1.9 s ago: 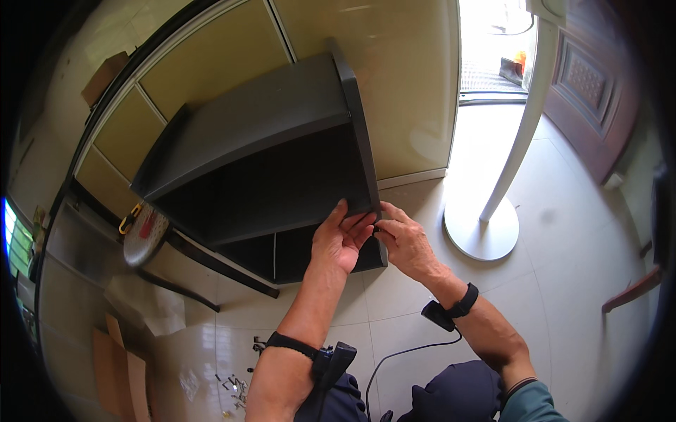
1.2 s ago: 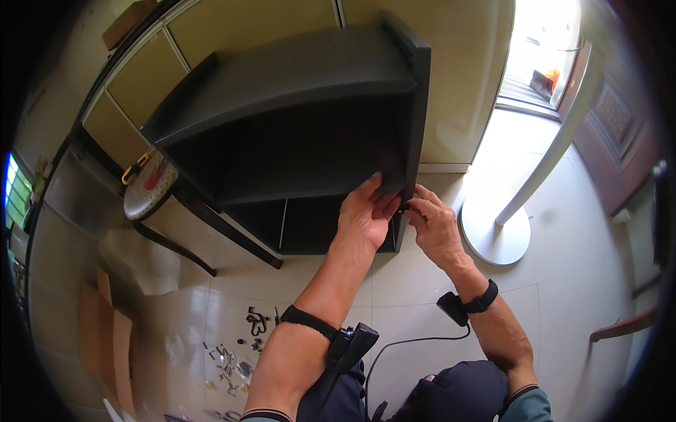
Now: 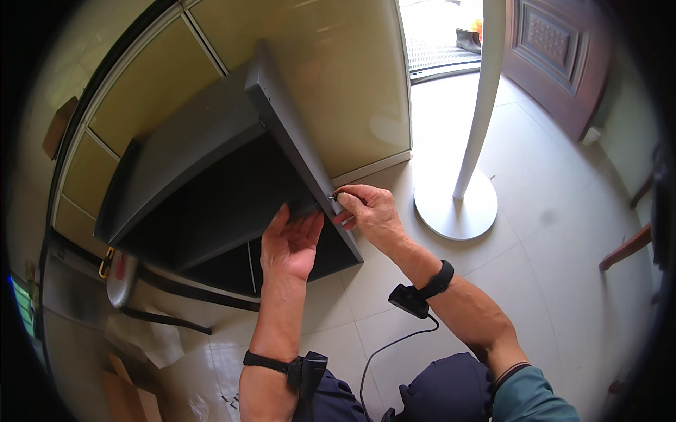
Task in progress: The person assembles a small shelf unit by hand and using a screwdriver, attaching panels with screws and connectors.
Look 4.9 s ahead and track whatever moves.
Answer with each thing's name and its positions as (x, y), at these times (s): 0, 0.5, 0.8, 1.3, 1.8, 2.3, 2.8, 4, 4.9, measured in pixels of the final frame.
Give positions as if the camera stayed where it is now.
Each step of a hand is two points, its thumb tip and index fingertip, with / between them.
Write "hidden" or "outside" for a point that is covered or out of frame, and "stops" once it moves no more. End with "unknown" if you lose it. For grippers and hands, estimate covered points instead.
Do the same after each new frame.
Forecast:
dark gray shelf board: (235, 214) (234, 214) (235, 212) (234, 215) (233, 214) (235, 214) (235, 214) (242, 247) (243, 247)
left hand: (284, 204)/(292, 201) (282, 206)/(290, 202) (283, 205)/(290, 202) (281, 208)/(290, 202) (285, 205)/(291, 201) (288, 203)/(295, 201) (288, 202)/(295, 202) (296, 210)/(299, 204) (294, 208)/(306, 203)

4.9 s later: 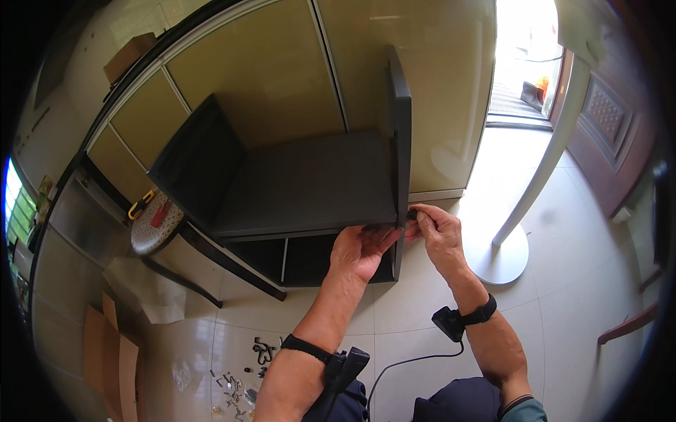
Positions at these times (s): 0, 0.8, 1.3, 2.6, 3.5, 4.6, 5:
dark gray shelf board: (308, 184) (308, 184) (308, 184) (308, 184) (308, 184) (278, 182) (251, 171)
black knob connector: (412, 215) (409, 215) (434, 256) hidden (438, 309) stops
dark gray shelf board: (304, 235) (301, 235) hidden hidden hidden (278, 226) (284, 214)
left hand: (368, 213)/(377, 212) (364, 212)/(378, 210) (361, 216)/(373, 212) (398, 199)/(407, 198) (373, 210)/(383, 208) (390, 221)/(393, 213) (372, 206)/(382, 202)
right hand: (418, 212)/(408, 209) (416, 214)/(407, 210) (440, 254)/(433, 252) (471, 293)/(468, 298) (416, 233)/(404, 225) (323, 205)/(318, 196) (317, 197)/(311, 186)

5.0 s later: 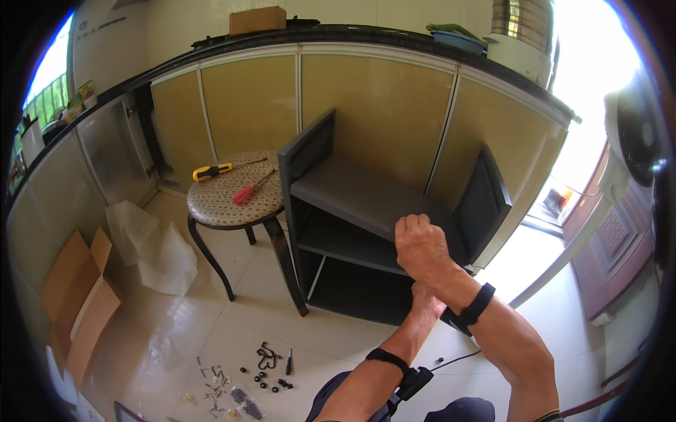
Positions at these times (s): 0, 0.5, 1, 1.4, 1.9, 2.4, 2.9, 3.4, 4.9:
dark gray shelf board: (370, 200) (370, 175) (535, 152) (598, 327) (524, 387) (507, 400) (511, 376) stops
dark gray shelf board: (354, 243) (358, 235) (379, 235) (390, 231) (380, 235) (379, 233) (375, 231) (376, 230) (382, 229)
right hand: (409, 242)/(409, 232) (421, 238)/(427, 223) (592, 243)/(592, 235) (609, 373)/(606, 381) (522, 418)/(526, 410) outside/(495, 416) (476, 289)/(482, 280) (465, 254)/(467, 273) (451, 271)/(462, 262)

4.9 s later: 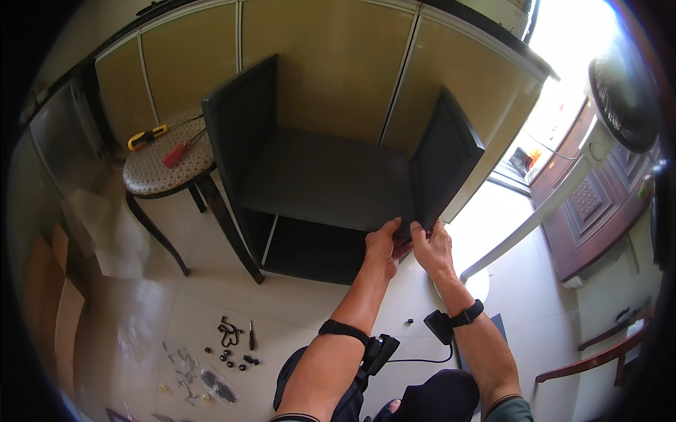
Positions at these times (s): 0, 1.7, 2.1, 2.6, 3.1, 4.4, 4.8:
silver screw: hidden hidden hidden hidden (179, 306) (350, 241) (397, 240)
left hand: (396, 219)/(400, 220) (182, 365)/(185, 367) (189, 369)/(189, 367) (188, 368)/(188, 369) (178, 311)/(180, 304) (339, 239)/(342, 239) (393, 239)/(391, 235)
right hand: (412, 227)/(424, 216) (432, 201)/(442, 208) (433, 204)/(448, 212) (433, 205)/(448, 211) (431, 208)/(445, 203) (423, 238)/(425, 225) (420, 242)/(420, 234)

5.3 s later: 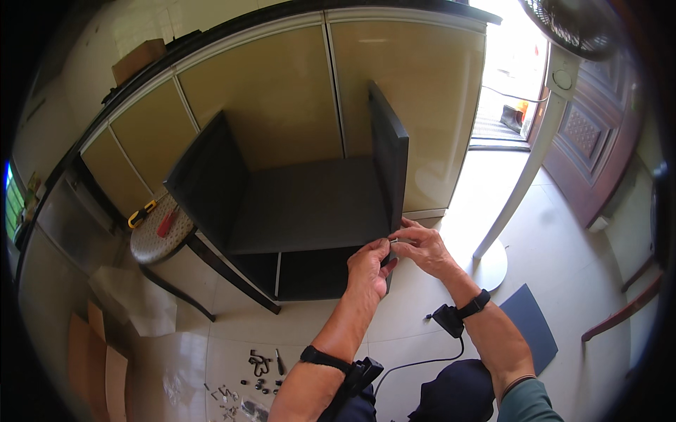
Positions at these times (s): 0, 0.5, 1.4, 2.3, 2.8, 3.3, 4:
silver screw: (393, 241) (398, 238) (393, 233) (398, 229) (400, 230) (404, 232) hidden
left hand: (384, 240)/(385, 238) (369, 237)/(372, 239) (365, 234)/(366, 238) (367, 228)/(372, 233) (370, 226)/(375, 232) (374, 226)/(378, 231) (375, 223)/(381, 230)
right hand: (393, 249)/(391, 236) (403, 229)/(398, 235) (401, 228)/(393, 230) (404, 227)/(403, 227) (403, 230)/(400, 230) (408, 229)/(402, 222) (410, 227)/(408, 229)

